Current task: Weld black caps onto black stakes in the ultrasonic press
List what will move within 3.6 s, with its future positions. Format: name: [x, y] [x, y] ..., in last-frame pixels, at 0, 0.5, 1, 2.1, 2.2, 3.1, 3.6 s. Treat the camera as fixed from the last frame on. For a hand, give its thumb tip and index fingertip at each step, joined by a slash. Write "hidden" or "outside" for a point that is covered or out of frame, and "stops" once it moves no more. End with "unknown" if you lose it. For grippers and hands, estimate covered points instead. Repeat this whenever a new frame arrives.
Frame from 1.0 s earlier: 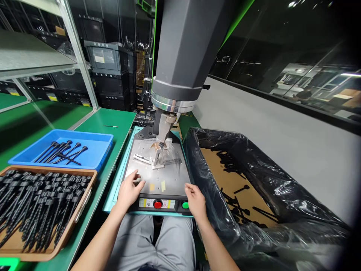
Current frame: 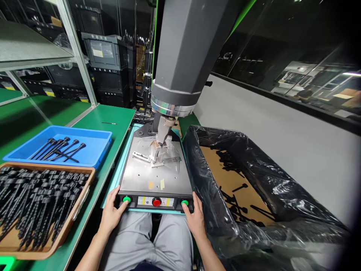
black stake with cap: [158, 150] [158, 150] [158, 150] [160, 148] [161, 149] [168, 186] [172, 188]
left hand: [125, 200]/[120, 185] [126, 193]/[123, 183] [157, 158]/[150, 149] [159, 158]/[150, 143] [158, 157]/[150, 143] [146, 156]/[141, 147] [137, 167]/[130, 159]
right hand: [185, 203]/[193, 192] [185, 203]/[193, 192] [186, 204]/[193, 193] [163, 149]/[166, 141] [161, 147]/[162, 140] [172, 170]/[171, 170] [167, 188]/[168, 180]

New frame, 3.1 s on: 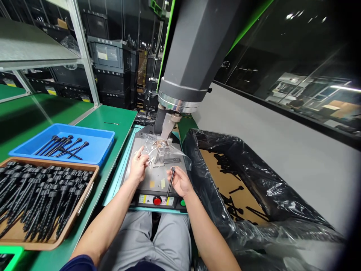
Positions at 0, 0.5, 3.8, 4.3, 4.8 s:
left hand: [150, 155]/[144, 147] [141, 165]/[134, 158] [19, 202]/[21, 200] [32, 191]/[35, 187] [96, 172]/[95, 165]
right hand: [174, 169]/[172, 169] [169, 186]/[170, 178] unknown

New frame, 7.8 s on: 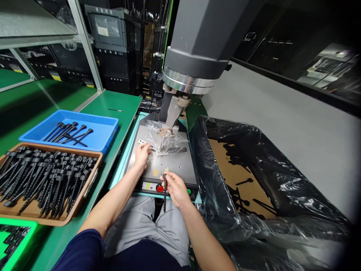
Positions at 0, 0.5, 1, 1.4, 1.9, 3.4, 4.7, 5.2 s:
black stake: [165, 192] [152, 183] [157, 162] [165, 145] hidden [165, 138] stops
black round cap: [165, 176] [153, 168] hidden hidden hidden [168, 132] stops
left hand: [152, 143]/[148, 143] [154, 145]/[152, 143] [159, 140]/[153, 139] [164, 139]/[158, 141] [165, 135]/[160, 129] [166, 139]/[156, 130] [160, 139]/[153, 132] [143, 154]/[135, 146]
right hand: [166, 175]/[164, 173] [152, 167]/[152, 161] [167, 148]/[174, 139] [171, 139]/[172, 134] unknown

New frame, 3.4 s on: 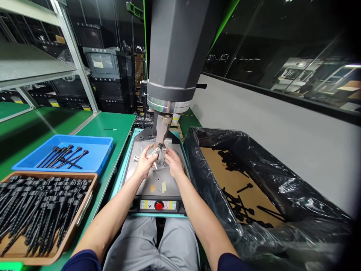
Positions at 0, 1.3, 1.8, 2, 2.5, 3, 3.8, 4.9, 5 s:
black stake: [159, 153] [158, 153] [158, 153] [158, 153] [158, 153] [158, 153] [158, 153] [164, 152] [167, 158]
black round cap: [161, 146] [160, 146] [160, 146] [160, 146] [160, 146] hidden hidden [165, 148] [169, 155]
left hand: [158, 154]/[149, 146] [153, 154]/[147, 147] [138, 170]/[130, 164] [130, 195]/[120, 183] [128, 202]/[120, 189] [125, 199]/[121, 190] [155, 160]/[151, 156] [159, 158]/[152, 147] [159, 160]/[153, 149]
right hand: [165, 154]/[167, 148] [163, 165]/[162, 157] [181, 186]/[179, 182] [191, 201]/[194, 191] [189, 206]/[197, 195] [188, 207]/[198, 195] [160, 180]/[159, 173] [161, 149]/[161, 146] [162, 154]/[164, 151]

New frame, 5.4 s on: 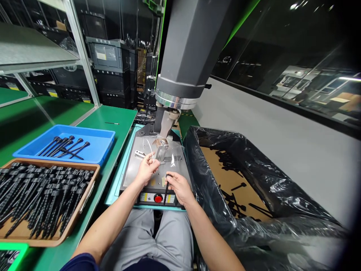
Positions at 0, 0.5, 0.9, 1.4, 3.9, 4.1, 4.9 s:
black stake: [166, 190] [170, 183] [163, 184] [100, 206] hidden hidden hidden
black round cap: [169, 177] [170, 180] [165, 179] [108, 193] hidden hidden hidden
black stake: hidden hidden hidden hidden [226, 189] [236, 175] [157, 191]
left hand: [161, 161]/[155, 153] [157, 185]/[157, 176] [164, 192]/[165, 191] [100, 216]/[102, 212] unknown
right hand: [167, 176]/[166, 173] [165, 185]/[169, 178] [164, 186]/[166, 176] [148, 198]/[148, 185] [222, 187]/[225, 190] [226, 176]/[225, 176] [162, 206]/[158, 203]

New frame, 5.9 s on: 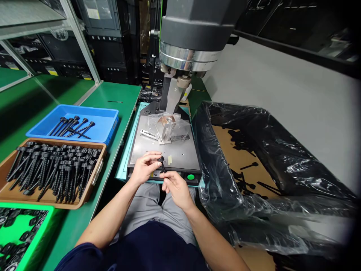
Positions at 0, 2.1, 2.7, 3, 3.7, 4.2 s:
black stake: [164, 169] [168, 123] [166, 124] [167, 125] stops
black round cap: [161, 160] [169, 118] stops
left hand: [161, 164]/[161, 158] [165, 122]/[155, 112] [166, 124]/[156, 114] [167, 125]/[156, 115] [167, 124]/[157, 116] [157, 131]/[149, 126]
right hand: [165, 178]/[164, 176] [166, 120]/[167, 116] [166, 120]/[168, 116] [172, 123]/[173, 117] [174, 128]/[171, 126] [174, 149]/[173, 145]

